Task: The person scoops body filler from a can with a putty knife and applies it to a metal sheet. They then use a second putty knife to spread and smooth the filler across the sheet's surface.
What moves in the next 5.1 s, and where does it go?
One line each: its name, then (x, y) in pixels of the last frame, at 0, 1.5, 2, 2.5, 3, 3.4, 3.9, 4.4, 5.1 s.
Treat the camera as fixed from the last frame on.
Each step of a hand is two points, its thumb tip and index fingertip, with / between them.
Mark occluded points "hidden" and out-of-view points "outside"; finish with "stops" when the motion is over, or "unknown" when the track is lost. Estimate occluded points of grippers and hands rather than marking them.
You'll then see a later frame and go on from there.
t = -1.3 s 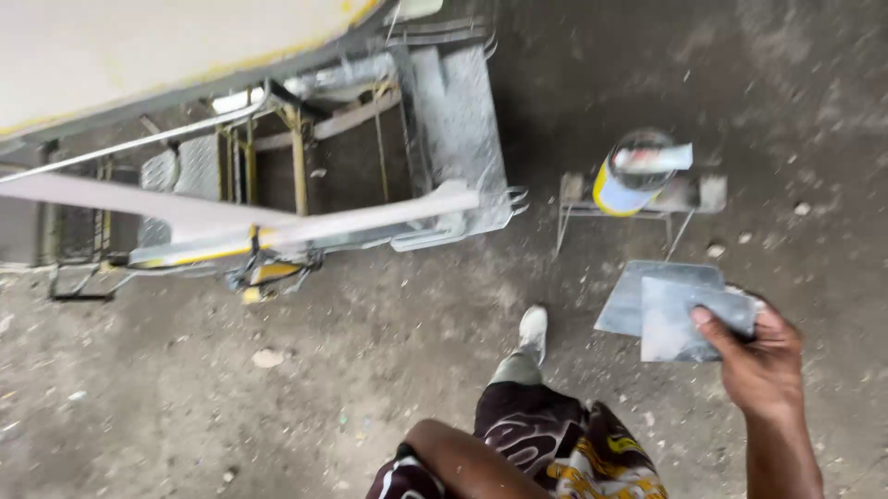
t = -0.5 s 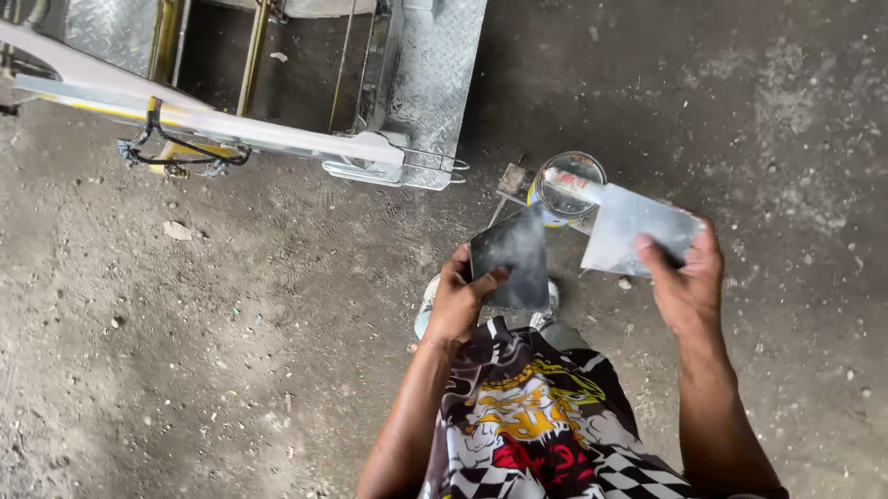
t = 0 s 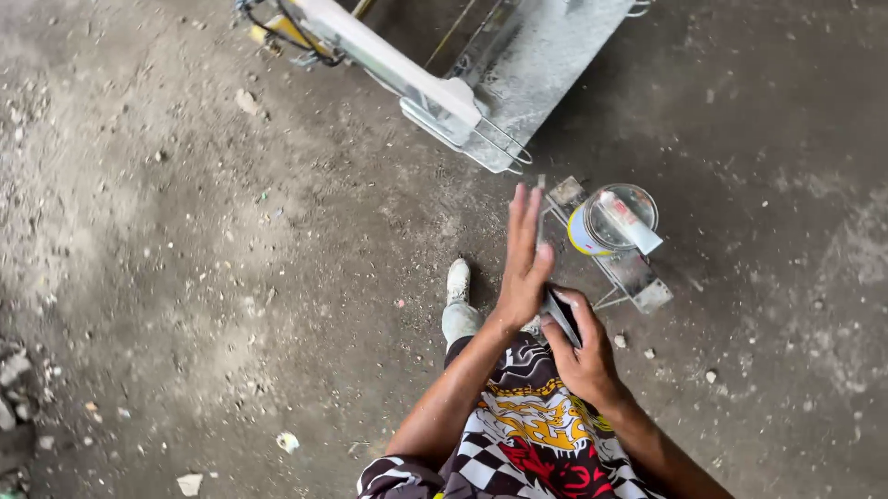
wide steel putty knife: (555, 305) (595, 301) (604, 263) (558, 280) (550, 295) (552, 289) (578, 259) (572, 270) (604, 274)
narrower steel putty knife: (565, 322) (649, 335) (634, 320) (648, 314) (638, 315) (637, 280) (638, 304) (639, 309) (668, 286)
white and red hardener tube: (630, 223) (630, 223) (630, 223) (630, 223) (630, 223) (628, 217) (668, 264) (640, 280) hidden
round metal can lid: (622, 218) (622, 218) (622, 218) (622, 218) (622, 218) (622, 218) (622, 218) (622, 218) (627, 239)
left hand: (550, 247)/(534, 192) (572, 259)/(569, 262) (553, 287)/(546, 261) (535, 263)/(539, 251) (545, 284)/(541, 270) (546, 286)/(545, 280) (577, 255)/(576, 248) (572, 262)/(571, 265) (604, 272)/(606, 260)
right hand: (546, 317)/(549, 287) (645, 317)/(637, 293) (645, 297)/(641, 274) (657, 306)/(643, 295) (648, 296)/(642, 284) (635, 241)/(652, 224) (651, 265)/(670, 272) (646, 279)/(660, 279) (651, 244)/(657, 248)

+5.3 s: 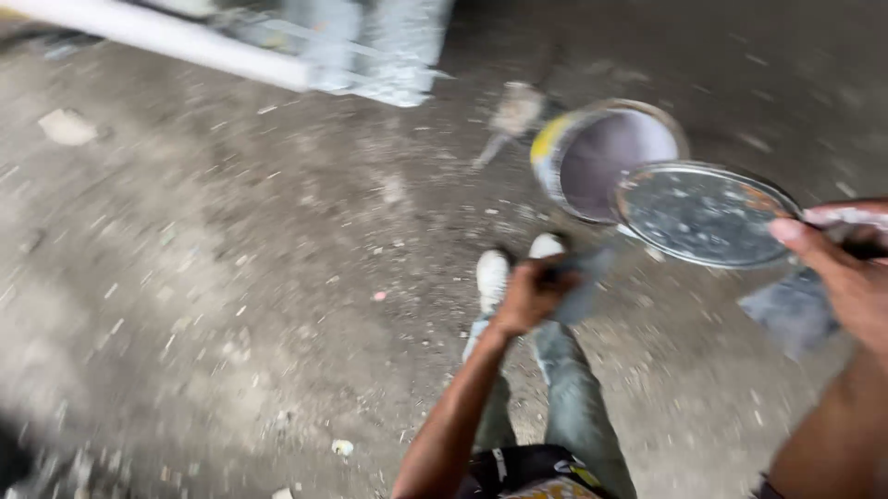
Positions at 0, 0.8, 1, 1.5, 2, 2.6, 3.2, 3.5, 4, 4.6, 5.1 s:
wide steel putty knife: (580, 283) (546, 264) (548, 285) (600, 315) (533, 265) (494, 262) (528, 179) (577, 164) (584, 262) (546, 296) (512, 280)
narrower steel putty knife: (794, 309) (638, 263) (652, 276) (656, 272) (612, 148) (590, 152) (666, 184) (661, 193) (710, 246) (592, 253) (547, 230)
round metal can lid: (708, 215) (702, 202) (693, 199) (693, 199) (693, 199) (693, 199) (693, 199) (693, 199) (693, 199) (664, 209) (727, 198)
left hand: (565, 284)/(575, 261) (541, 258)/(540, 244) (541, 283)/(543, 270) (599, 315)/(604, 305) (520, 255)/(521, 236) (486, 267)/(482, 253) (517, 175)/(521, 183) (563, 160)/(575, 154) (569, 253)/(573, 242) (530, 285)/(532, 279) (494, 272)/(498, 267)
right hand: (799, 243)/(817, 242) (634, 231)/(647, 231) (670, 231)/(678, 250) (668, 286)/(674, 258) (609, 151)/(623, 141) (587, 161)/(608, 130) (678, 202)/(682, 185) (650, 229)/(637, 209) (677, 267)/(687, 232) (691, 231)/(703, 229) (721, 263)/(741, 256)

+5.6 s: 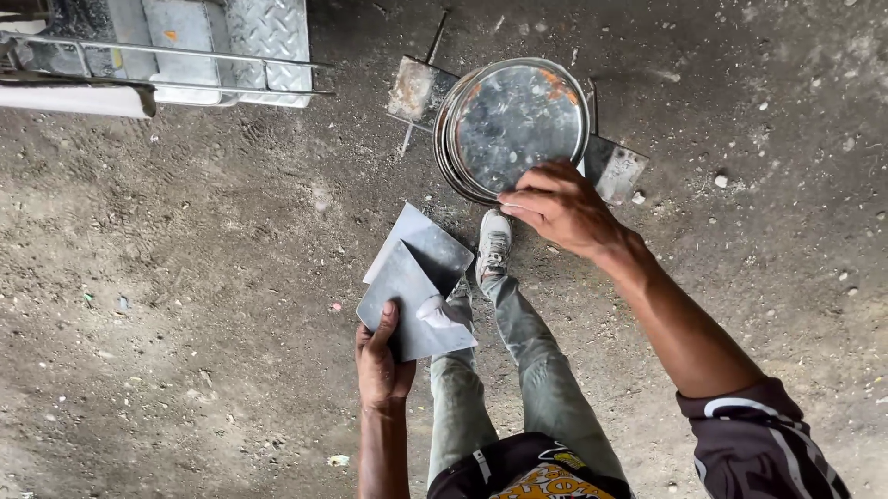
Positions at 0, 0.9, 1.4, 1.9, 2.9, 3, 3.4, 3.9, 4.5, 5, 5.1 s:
wide steel putty knife: (412, 306) (414, 297) (419, 299) (405, 293) (416, 269) (415, 269) (430, 261) (430, 270) (428, 276) (429, 279) (423, 283)
narrower steel putty knife: (430, 247) (429, 238) (435, 236) (418, 229) (431, 201) (430, 197) (442, 181) (430, 188) (428, 197) (426, 203) (423, 210)
white and red hardener tube: (590, 132) (590, 132) (590, 132) (590, 132) (580, 183) (585, 158) (569, 244) (538, 296) (531, 305) (530, 298) (530, 297)
left hand: (388, 306)/(392, 292) (391, 298)/(397, 285) (395, 299)/(402, 286) (377, 294)/(384, 283) (390, 270)/(394, 258) (389, 270)/(396, 258) (406, 266)/(416, 255) (402, 276)/(414, 260) (398, 280)/(413, 265) (411, 285)/(430, 282) (398, 284)/(415, 275)
right hand: (505, 215)/(501, 203) (498, 198)/(472, 164) (494, 192)/(462, 126) (446, 194)/(469, 91) (574, 122)/(588, 111) (597, 125)/(599, 112) (540, 238)/(573, 213) (515, 280)/(540, 286) (509, 289)/(532, 304) (517, 284)/(524, 287) (518, 282)/(529, 289)

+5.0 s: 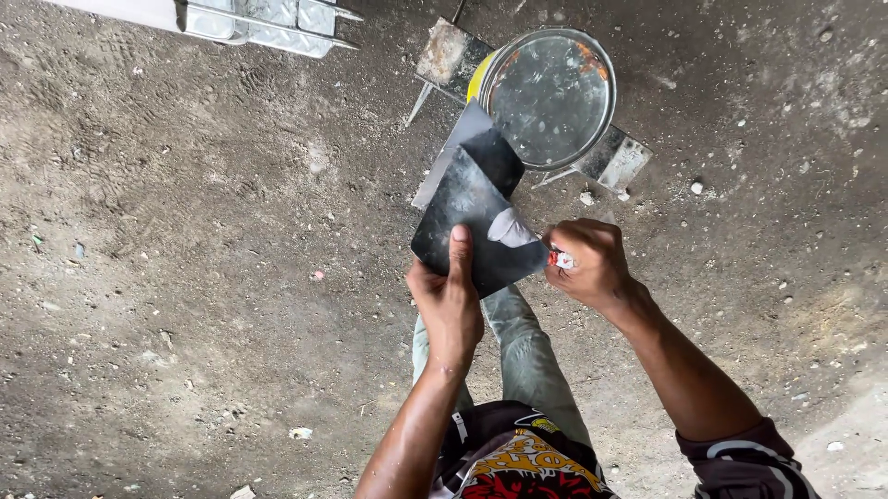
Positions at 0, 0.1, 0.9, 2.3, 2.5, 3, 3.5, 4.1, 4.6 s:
wide steel putty knife: (475, 229) (468, 232) (460, 230) outside outside outside outside outside outside
narrower steel putty knife: (483, 150) (478, 156) (467, 153) outside outside outside outside outside hidden
white and red hardener tube: (566, 259) (563, 260) (592, 246) (602, 82) (602, 82) (602, 82) (602, 82) (602, 82) hidden
left hand: (459, 232)/(473, 233) (443, 230)/(458, 224) (437, 235)/(446, 228) outside outside outside outside outside outside
right hand: (546, 248)/(555, 251) (545, 248)/(558, 254) (543, 249)/(557, 244) outside outside outside outside outside unknown

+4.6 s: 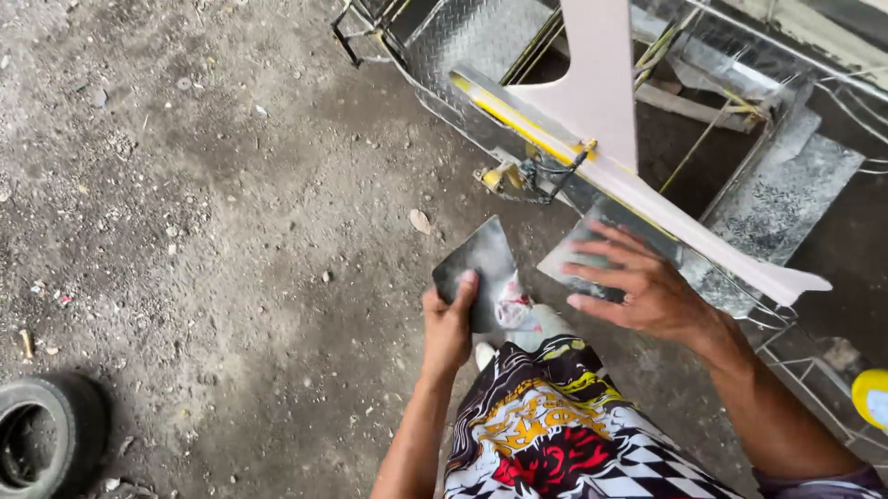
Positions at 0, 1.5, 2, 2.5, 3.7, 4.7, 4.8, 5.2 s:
wide steel putty knife: (480, 279) outside outside outside outside outside outside outside
narrower steel putty knife: (588, 259) outside outside outside outside outside outside outside
left hand: (472, 276)/(482, 279) outside outside outside outside outside outside outside
right hand: (577, 311)/(566, 280) outside outside (275, 9)/outside outside outside outside outside

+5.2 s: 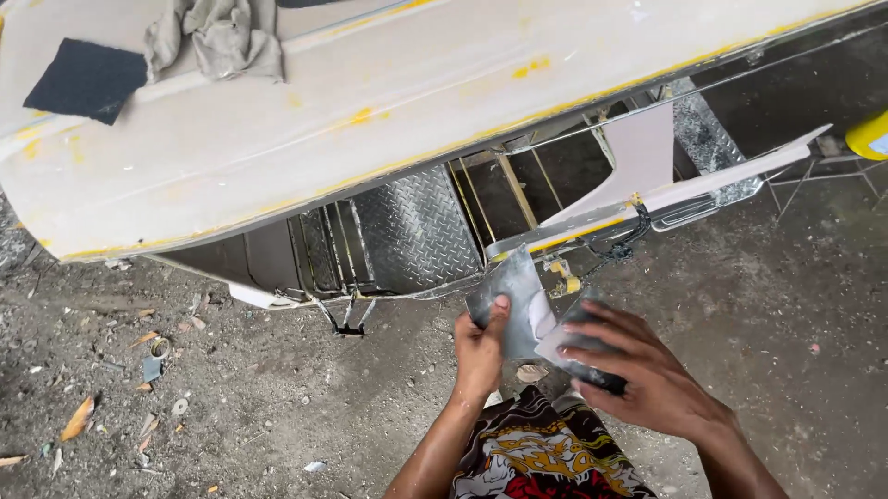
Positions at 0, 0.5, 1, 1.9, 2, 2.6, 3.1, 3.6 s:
wide steel putty knife: (511, 304) (532, 301) (558, 313) (564, 316) (560, 308) (573, 318) (579, 301) (545, 302)
narrower steel putty knife: (584, 348) (586, 345) (630, 324) (692, 342) (625, 365) (622, 358) (605, 354) (591, 354)
left hand: (508, 301)/(517, 323) (526, 301)/(537, 310) (550, 313)/(552, 331) (553, 308)/(560, 314) (556, 305)/(562, 316) (561, 307)/(571, 314) (578, 317)/(577, 326) (540, 298)/(545, 314)
right hand: (575, 392)/(560, 357) (568, 391)/(558, 358) (606, 369)/(608, 326) (650, 388)/(646, 348) (612, 397)/(610, 363) (605, 403)/(599, 362) (589, 382)/(585, 345) (576, 397)/(570, 359)

